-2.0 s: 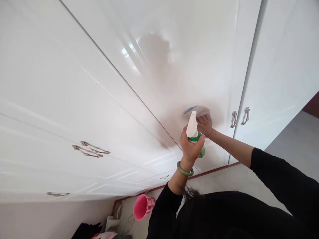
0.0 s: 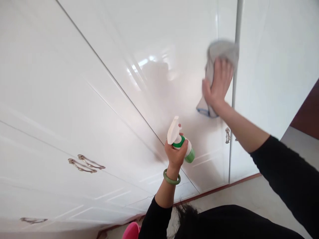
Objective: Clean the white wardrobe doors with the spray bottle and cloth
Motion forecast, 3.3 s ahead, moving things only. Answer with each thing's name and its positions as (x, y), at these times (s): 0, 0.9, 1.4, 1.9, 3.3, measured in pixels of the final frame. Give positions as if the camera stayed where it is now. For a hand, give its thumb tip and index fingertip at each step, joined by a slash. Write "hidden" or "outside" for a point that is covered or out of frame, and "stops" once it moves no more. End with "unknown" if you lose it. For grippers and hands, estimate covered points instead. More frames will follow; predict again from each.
green and white spray bottle: (180, 141) (189, 150) (195, 154) (185, 167) (199, 162)
grey cleaning cloth: (217, 74) (216, 65) (217, 141) hidden hidden
left hand: (187, 139)/(184, 135) (194, 148)/(191, 142) (200, 153)/(196, 148) (190, 166)/(186, 161) (205, 160)/(201, 155)
right hand: (203, 81)/(213, 63) (201, 70)/(210, 47) (206, 142)/(212, 137) unknown

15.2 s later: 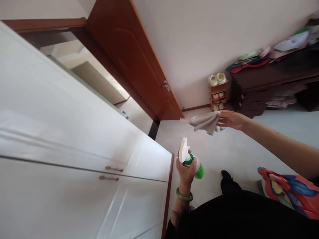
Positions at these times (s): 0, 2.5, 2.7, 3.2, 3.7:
green and white spray bottle: (190, 160) (298, 81) outside outside outside
grey cleaning cloth: (206, 123) hidden outside outside hidden
left hand: (194, 158)/(189, 152) (306, 82)/(310, 77) outside outside outside

